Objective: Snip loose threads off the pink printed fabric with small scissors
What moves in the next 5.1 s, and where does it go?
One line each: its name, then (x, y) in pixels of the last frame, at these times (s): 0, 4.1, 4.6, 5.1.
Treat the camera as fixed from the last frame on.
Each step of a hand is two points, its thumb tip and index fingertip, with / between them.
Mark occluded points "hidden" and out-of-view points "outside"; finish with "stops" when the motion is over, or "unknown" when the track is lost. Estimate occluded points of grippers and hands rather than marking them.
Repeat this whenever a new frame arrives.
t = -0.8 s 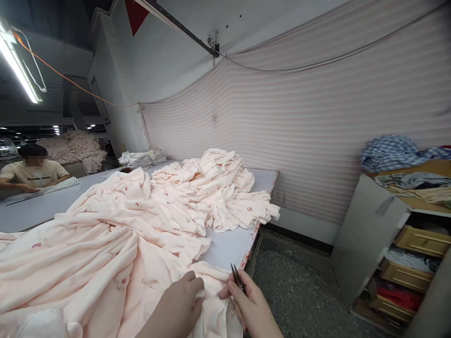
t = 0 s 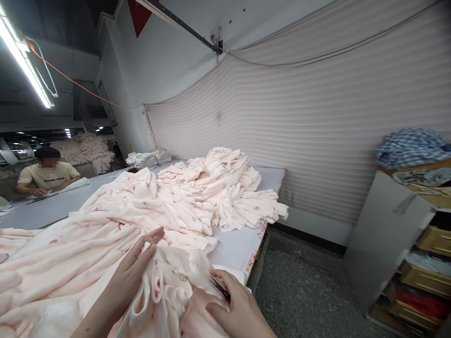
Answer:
small black thread scissors: (221, 288) (219, 313) (249, 293) (236, 287)
pink printed fabric garment: (169, 291) (168, 290) (150, 305) (147, 333)
right hand: (218, 302)/(211, 275) (200, 318)/(197, 320) (236, 289)/(243, 298) (223, 283)/(222, 292)

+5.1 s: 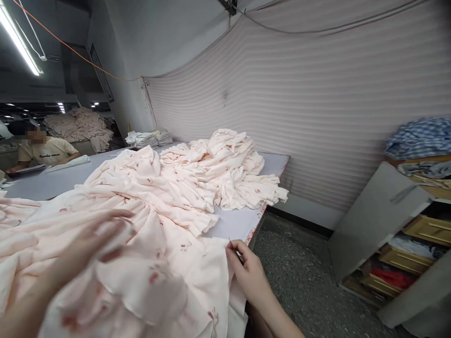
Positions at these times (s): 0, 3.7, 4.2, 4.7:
small black thread scissors: (238, 254) hidden (203, 262) (238, 274)
pink printed fabric garment: (159, 286) hidden (169, 253) (168, 267)

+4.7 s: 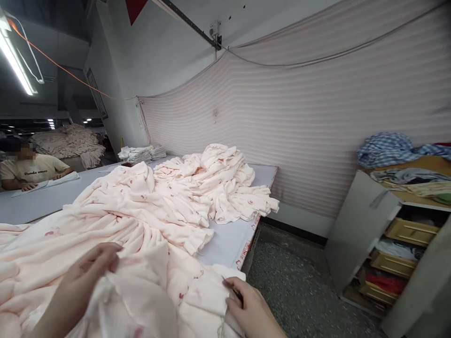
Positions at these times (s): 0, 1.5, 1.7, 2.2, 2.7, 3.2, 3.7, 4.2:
small black thread scissors: (235, 292) (211, 291) (208, 293) (200, 298) (203, 306) (208, 316) (205, 312) (202, 307)
right hand: (231, 295)/(226, 289) (198, 293)/(199, 288) unknown

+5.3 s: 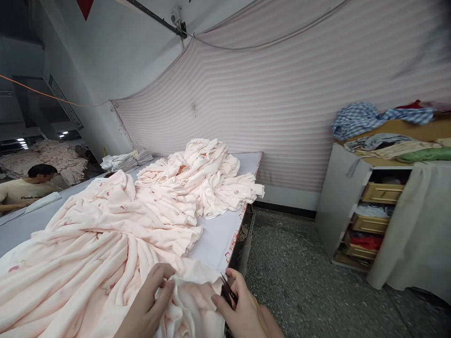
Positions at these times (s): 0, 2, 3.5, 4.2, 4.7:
small black thread scissors: (228, 293) (189, 303) hidden (180, 289) (176, 286)
pink printed fabric garment: (173, 300) (131, 299) (117, 291) (120, 291) (118, 294)
left hand: (175, 279)/(173, 292) (158, 306)/(163, 315) (160, 293)/(161, 301) stops
right hand: (220, 297)/(225, 275) (177, 304)/(180, 307) unknown

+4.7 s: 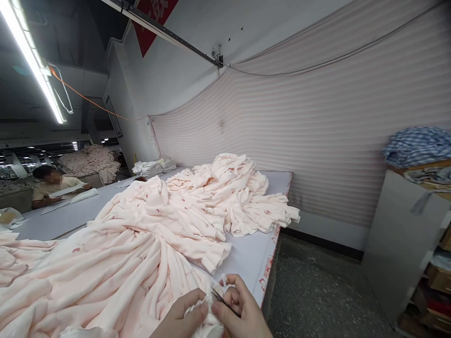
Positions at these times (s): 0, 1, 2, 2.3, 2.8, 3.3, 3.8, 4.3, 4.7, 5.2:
small black thread scissors: (221, 300) (278, 332) (256, 333) (243, 330) (246, 333) (249, 326) (247, 330) (260, 331) outside (246, 336)
pink printed fabric garment: (169, 293) (182, 331) (169, 303) (167, 304) (168, 304) (169, 310) (173, 308) (168, 310) (167, 313) (165, 312)
left hand: (212, 302)/(210, 313) (144, 295)/(167, 276) (226, 317)/(220, 326) (224, 322)/(218, 329) (227, 326)/(222, 335) (227, 331)/(225, 335) (229, 331)/(225, 337) outside outside (219, 328)/(218, 321)
right hand: (213, 299)/(215, 289) outside (245, 337)/(242, 332) (236, 335)/(231, 325) (239, 336)/(235, 333) (241, 334)/(239, 337) outside outside outside (235, 336)/outside

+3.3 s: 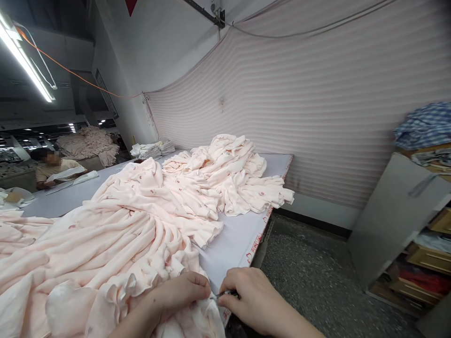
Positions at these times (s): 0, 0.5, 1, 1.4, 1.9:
small black thread scissors: (229, 293) (227, 296) (238, 298) (224, 317) (227, 300)
left hand: (207, 296)/(206, 300) (209, 297)/(205, 301) (192, 310)/(197, 308) (195, 309)/(193, 312) (200, 294)/(201, 288)
right hand: (221, 299)/(219, 301) (217, 309)/(217, 303) (222, 309)/(226, 303) (212, 318)/(208, 320) (216, 300)/(219, 310)

